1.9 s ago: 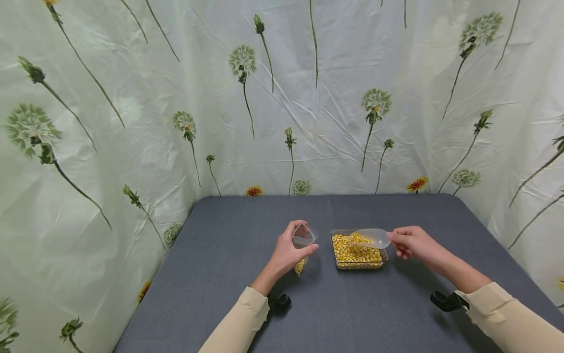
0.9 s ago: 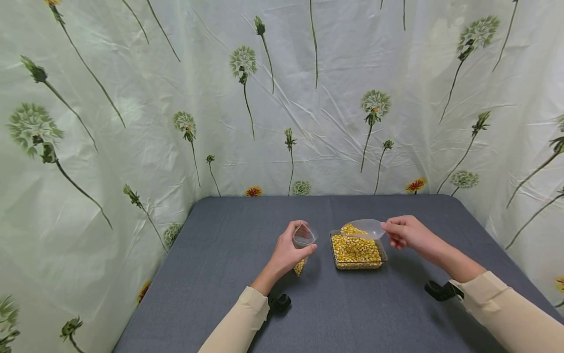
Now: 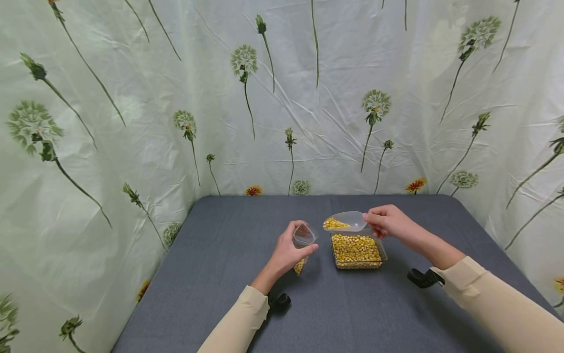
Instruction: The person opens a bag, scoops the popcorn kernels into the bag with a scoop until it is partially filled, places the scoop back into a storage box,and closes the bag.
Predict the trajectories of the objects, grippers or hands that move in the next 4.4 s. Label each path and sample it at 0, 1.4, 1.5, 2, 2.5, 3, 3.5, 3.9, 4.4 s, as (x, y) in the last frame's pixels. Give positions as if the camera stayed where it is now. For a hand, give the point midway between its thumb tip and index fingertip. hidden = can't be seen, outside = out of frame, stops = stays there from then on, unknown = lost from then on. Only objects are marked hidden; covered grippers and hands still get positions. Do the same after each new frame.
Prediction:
clear plastic scoop: (346, 222) (319, 229) (319, 228) (320, 226) (331, 222) (350, 228) (366, 236) (374, 235) (377, 236)
right hand: (367, 224) (334, 227) (332, 228) (333, 227) (346, 224) (365, 231) (381, 237) (390, 236) (390, 237)

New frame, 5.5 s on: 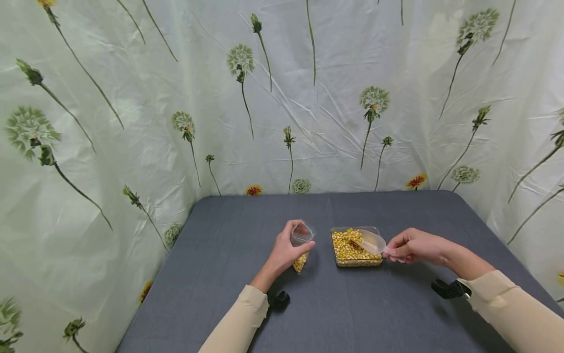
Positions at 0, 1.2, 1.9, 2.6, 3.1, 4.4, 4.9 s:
clear plastic scoop: (370, 242) (364, 232) (332, 235) (320, 236) (319, 233) (379, 237) (377, 241)
right hand: (387, 257) (386, 250) (353, 244) (335, 238) (336, 230) (387, 227) (384, 234)

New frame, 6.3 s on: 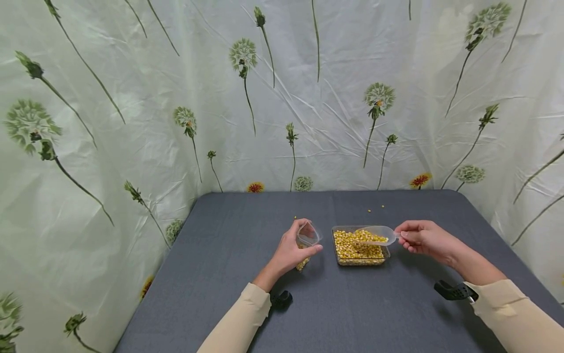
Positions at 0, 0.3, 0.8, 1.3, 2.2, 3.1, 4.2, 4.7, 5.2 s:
clear plastic scoop: (376, 236) (374, 234) (370, 230) (357, 223) (330, 226) (319, 229) (335, 220) (353, 226) (367, 233)
right hand: (396, 234) (394, 233) (390, 229) (377, 220) (349, 219) (336, 221) (352, 215) (369, 220) (381, 227)

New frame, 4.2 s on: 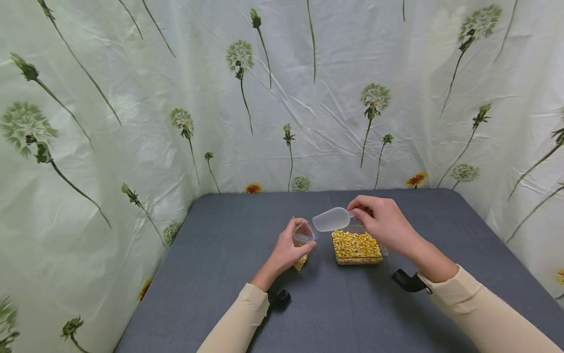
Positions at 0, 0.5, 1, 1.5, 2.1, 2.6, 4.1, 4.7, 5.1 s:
clear plastic scoop: (333, 220) (351, 225) (365, 232) (377, 232) (373, 237) (365, 242) (359, 228) (341, 225) (329, 227)
right hand: (349, 215) (367, 219) (378, 226) (387, 225) (383, 232) (378, 239) (379, 227) (359, 222) (348, 223)

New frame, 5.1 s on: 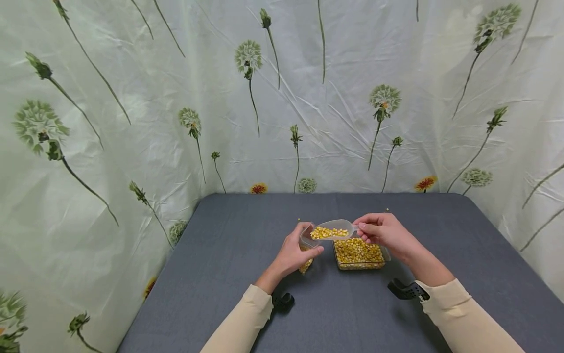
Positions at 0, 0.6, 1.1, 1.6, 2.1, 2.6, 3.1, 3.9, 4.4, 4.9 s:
clear plastic scoop: (335, 230) (324, 232) (324, 232) (323, 233) (323, 233) (346, 220) (378, 233) (382, 236) (370, 243) (367, 243)
right hand: (354, 227) (344, 228) (342, 228) (340, 227) (338, 227) (363, 216) (389, 223) (388, 225) (383, 240) (386, 242)

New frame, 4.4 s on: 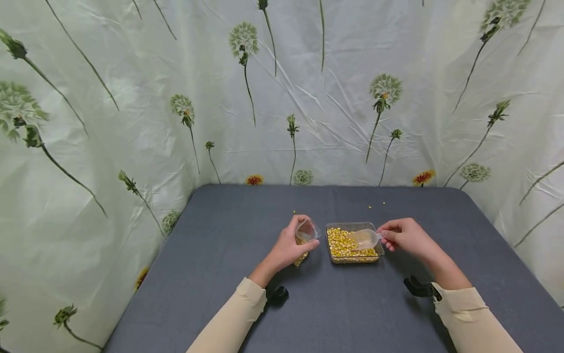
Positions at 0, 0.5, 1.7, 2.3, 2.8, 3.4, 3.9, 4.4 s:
clear plastic scoop: (366, 238) (363, 238) (342, 222) (329, 227) (326, 227) (322, 229) (336, 222) (349, 233)
right hand: (379, 235) (382, 237) (362, 218) (349, 222) (344, 222) (339, 224) (354, 216) (363, 226)

